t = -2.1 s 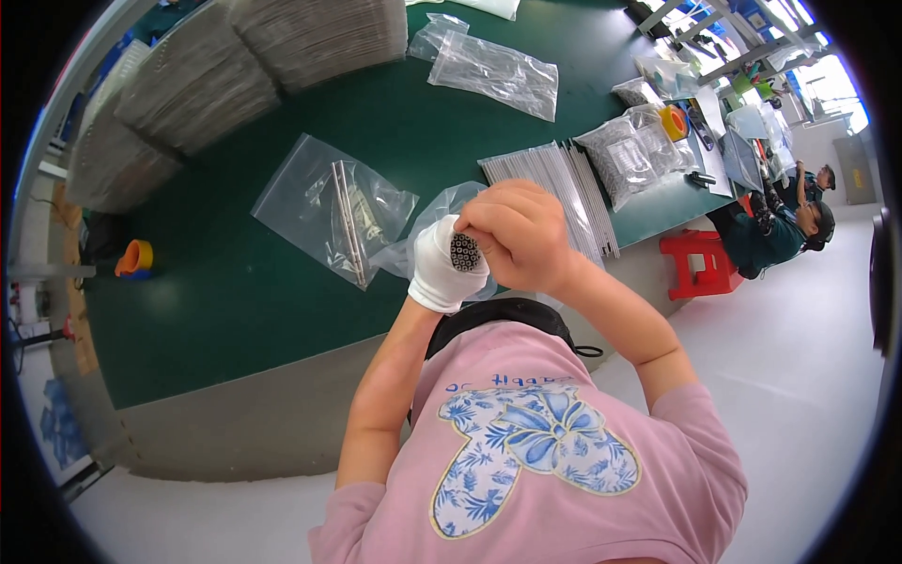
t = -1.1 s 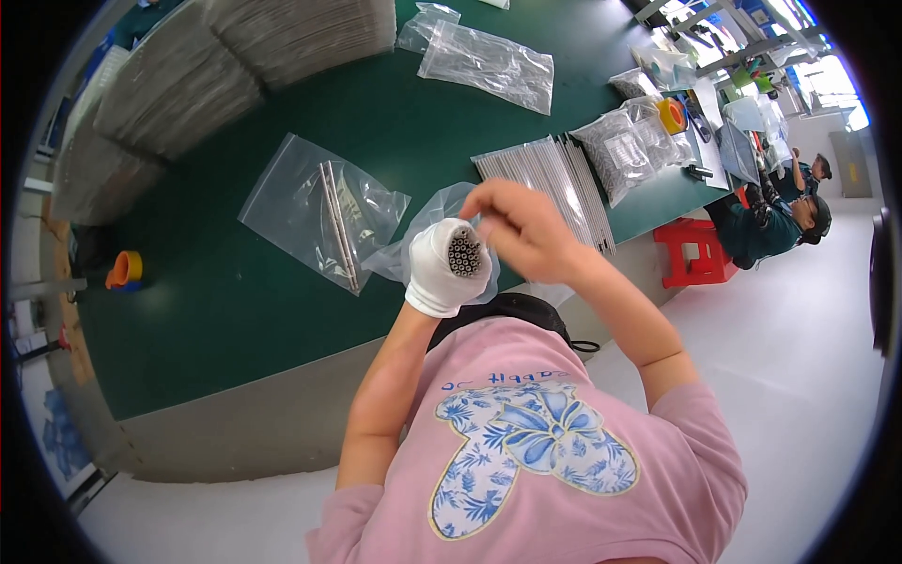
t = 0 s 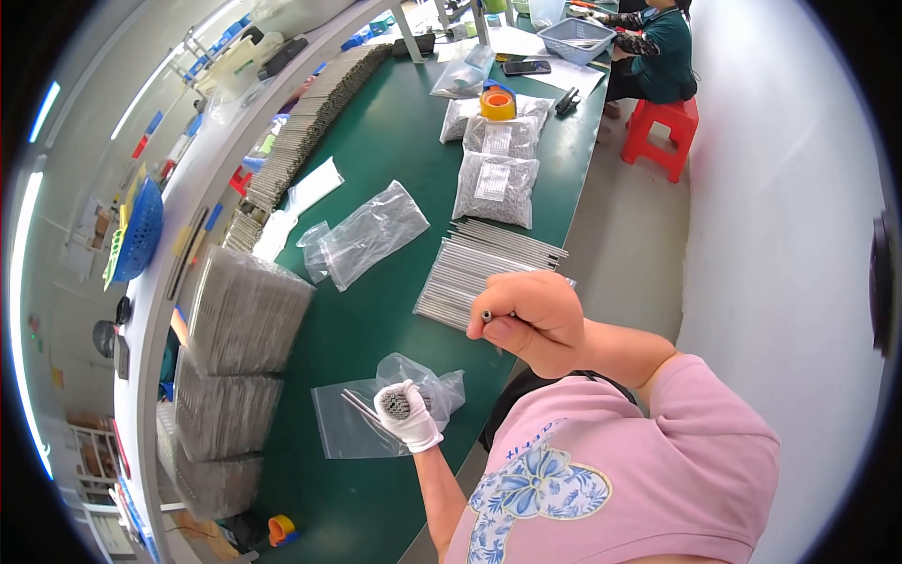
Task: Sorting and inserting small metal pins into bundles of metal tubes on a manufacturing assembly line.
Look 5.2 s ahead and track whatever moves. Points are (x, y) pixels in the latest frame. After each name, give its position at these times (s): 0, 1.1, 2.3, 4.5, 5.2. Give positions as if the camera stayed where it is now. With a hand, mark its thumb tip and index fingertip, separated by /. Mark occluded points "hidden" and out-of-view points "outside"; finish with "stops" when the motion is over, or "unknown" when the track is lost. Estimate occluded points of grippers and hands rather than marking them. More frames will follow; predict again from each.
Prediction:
bundle of metal tubes: (397, 406) (412, 413) (401, 414) (398, 431) (405, 426)
thin metal tube: (496, 316) (421, 388) (418, 382) (553, 233) (529, 230)
left hand: (410, 382)/(399, 387) (422, 389)/(414, 391) (418, 387)/(402, 389) (404, 409)/(398, 411) (413, 403)/(407, 405)
right hand: (484, 327)/(477, 326) (422, 392)/(420, 388) (420, 383)/(411, 381) (607, 249)/(604, 241) (589, 245)/(586, 247)

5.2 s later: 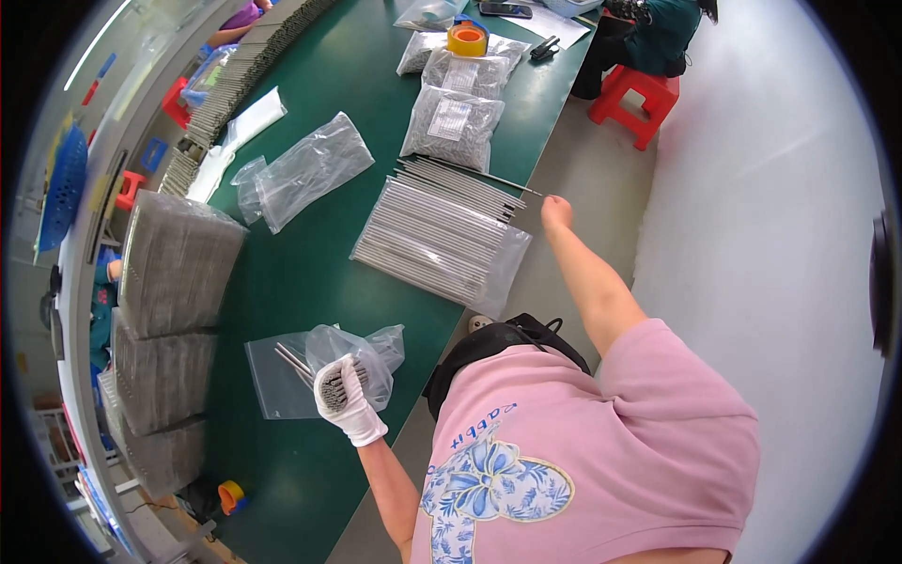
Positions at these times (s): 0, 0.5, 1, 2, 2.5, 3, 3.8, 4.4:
bundle of metal tubes: (340, 389) (351, 379) (360, 367) (368, 365) (367, 362) stops
left hand: (348, 363)/(341, 365) (357, 356)/(344, 351) (371, 345)/(356, 342) stops
right hand: (546, 198)/(542, 199) (527, 184)/(520, 191) (346, 355)/(336, 354) (346, 364)/(336, 366) stops

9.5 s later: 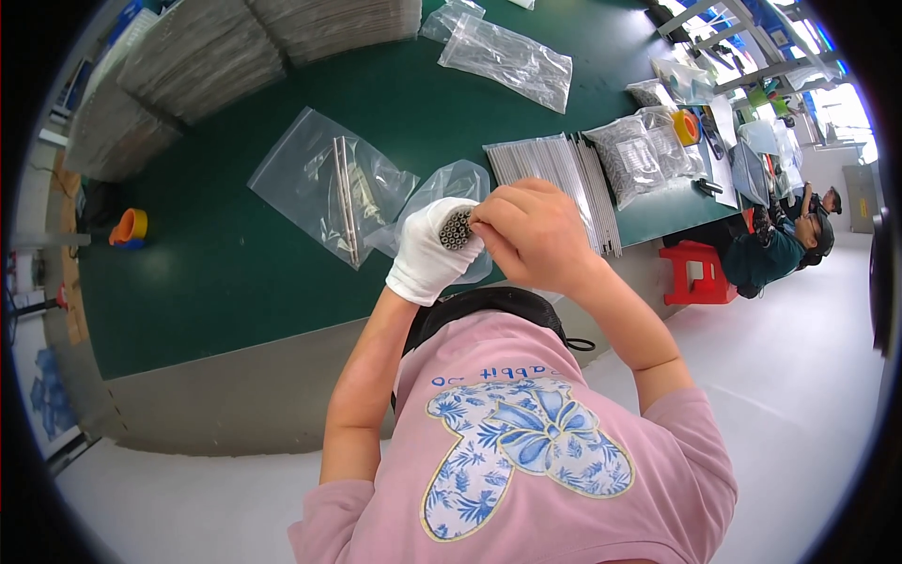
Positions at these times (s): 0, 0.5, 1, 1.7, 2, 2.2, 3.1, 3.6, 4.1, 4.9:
bundle of metal tubes: (455, 230) (447, 228) (429, 233) (398, 218) (387, 218) (383, 217) (400, 223) stops
thin metal tube: hidden (476, 225) hidden hidden hidden hidden hidden hidden (641, 180) (583, 186)
left hand: (482, 231)/(478, 208) (474, 241)/(471, 221) (456, 244)/(457, 230) (432, 224)/(426, 202) (419, 223)/(411, 201) (420, 222)/(411, 202) (434, 228)/(425, 212) (429, 228)/(423, 213) (433, 221)/(430, 210) (429, 225)/(425, 217)
right hand: (485, 229)/(485, 222) (491, 228)/(488, 222) (475, 235)/(476, 228) (444, 220)/(451, 213) (439, 223)/(450, 222) (437, 219)/(448, 218) (470, 206)/(470, 193) (452, 229)/(464, 218) (724, 215)/(710, 209) (602, 251)/(600, 245)

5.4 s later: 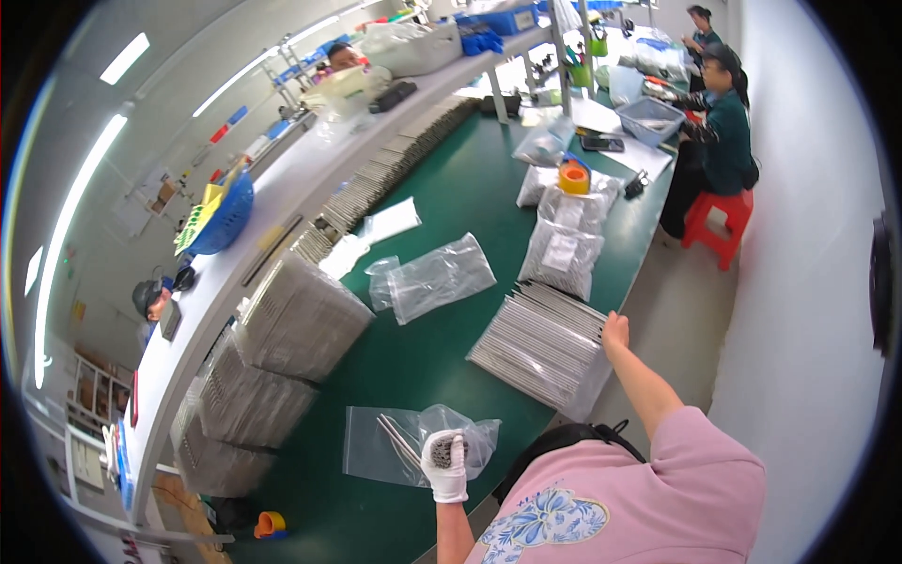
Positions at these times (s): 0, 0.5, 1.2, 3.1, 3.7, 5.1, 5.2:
bundle of metal tubes: (444, 453) (449, 449) (457, 442) hidden (458, 440) stops
right hand: (610, 313)/(613, 318) (530, 335)/(526, 330) (459, 419)/(453, 416) (454, 426)/(449, 425) (455, 426)/(448, 425) (461, 438)/(455, 434) (461, 437)/(454, 433)

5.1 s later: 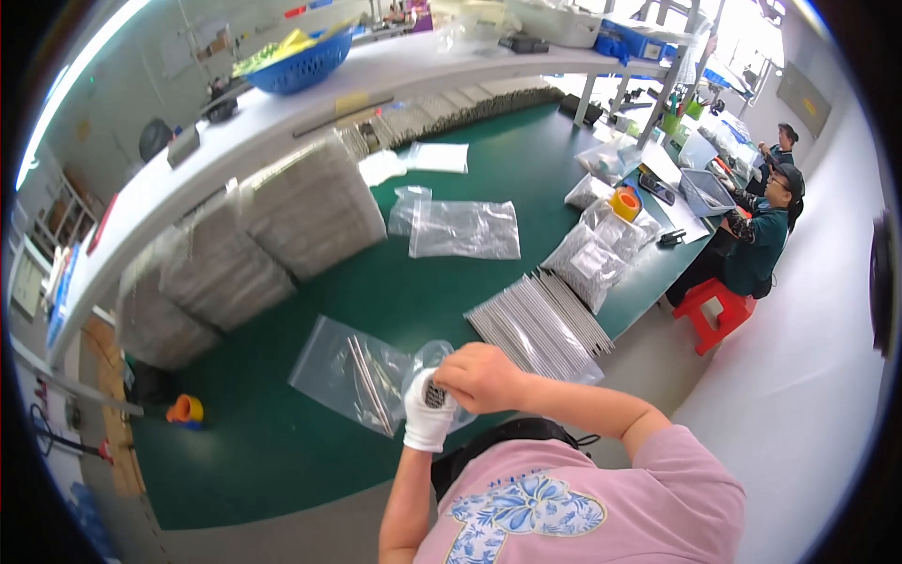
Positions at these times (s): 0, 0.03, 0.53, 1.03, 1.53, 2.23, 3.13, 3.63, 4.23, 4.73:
bundle of metal tubes: (435, 395) (433, 391) (426, 380) (425, 387) (431, 383) (416, 385) (415, 380) (418, 381) (429, 378) (437, 375)
thin metal tube: hidden hidden hidden hidden (449, 368) (436, 376) (570, 316) hidden hidden hidden
left hand: (456, 385)/(444, 373) (455, 383)/(444, 371) (451, 375)/(442, 364) (449, 383)/(440, 372) (456, 375)/(448, 366) (440, 376)/(430, 366) (429, 364)/(424, 353) (435, 369)/(430, 359) (450, 369)/(445, 357) (455, 375)/(447, 358)
right hand: (446, 386)/(442, 380) (445, 386)/(441, 378) (449, 374)/(445, 366) (448, 380)/(444, 376) (453, 356)/(450, 353) (438, 372)/(446, 359) (623, 352)/(615, 349) (595, 350)/(593, 355) (520, 332)/(520, 328) (448, 378)/(446, 373)

